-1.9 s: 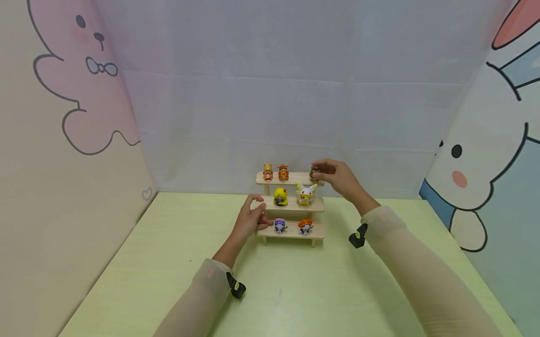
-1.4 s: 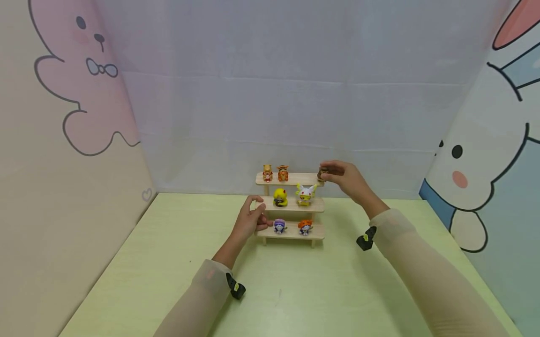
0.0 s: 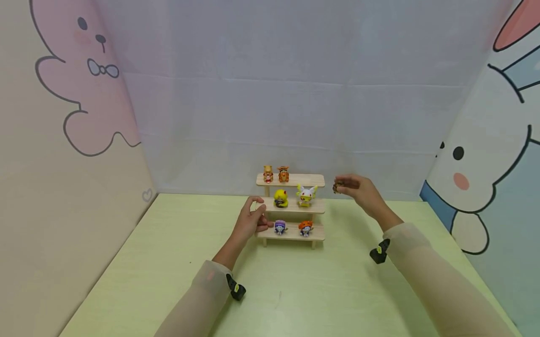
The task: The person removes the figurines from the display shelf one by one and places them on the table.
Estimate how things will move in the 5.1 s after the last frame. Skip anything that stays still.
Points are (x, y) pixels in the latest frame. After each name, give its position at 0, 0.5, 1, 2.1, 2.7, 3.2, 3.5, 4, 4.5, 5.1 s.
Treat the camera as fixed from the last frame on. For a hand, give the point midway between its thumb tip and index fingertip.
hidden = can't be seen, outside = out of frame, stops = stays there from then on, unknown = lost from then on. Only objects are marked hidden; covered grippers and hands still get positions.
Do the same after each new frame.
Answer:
dark brown figurine: (337, 187) (339, 192) (340, 196) (339, 205) (340, 209) stops
right hand: (335, 183) (338, 188) (339, 192) (338, 201) (338, 205) (339, 208) (339, 208) (339, 208) (339, 206) (340, 201)

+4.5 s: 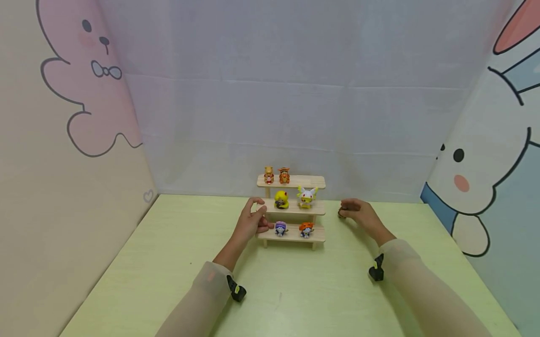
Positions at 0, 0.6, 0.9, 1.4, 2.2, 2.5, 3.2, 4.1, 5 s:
right hand: (339, 207) (340, 202) (340, 199) (338, 193) (332, 184) (330, 180) (321, 173) (303, 172) (286, 169)

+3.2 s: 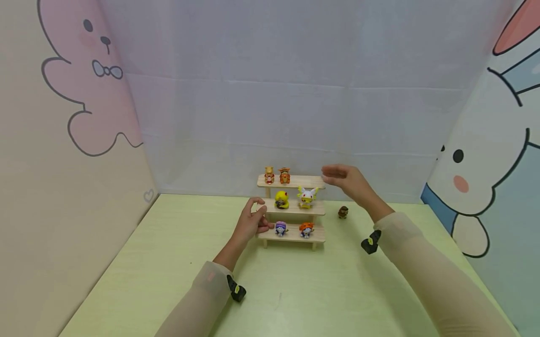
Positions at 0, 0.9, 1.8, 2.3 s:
right hand: (322, 173) (303, 172) (286, 169) (282, 170)

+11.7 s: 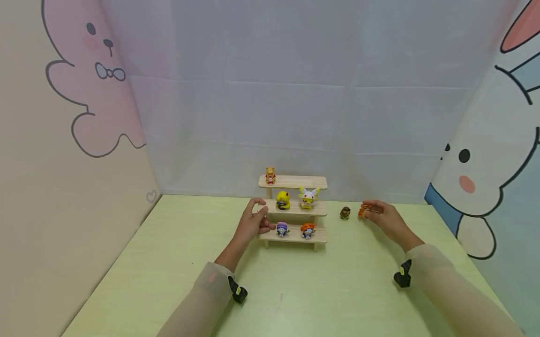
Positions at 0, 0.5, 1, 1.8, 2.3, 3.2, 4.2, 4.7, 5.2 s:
right hand: (363, 207) (363, 209) (362, 210) (363, 210) (364, 199) (350, 187) (328, 173) (316, 170) (306, 171)

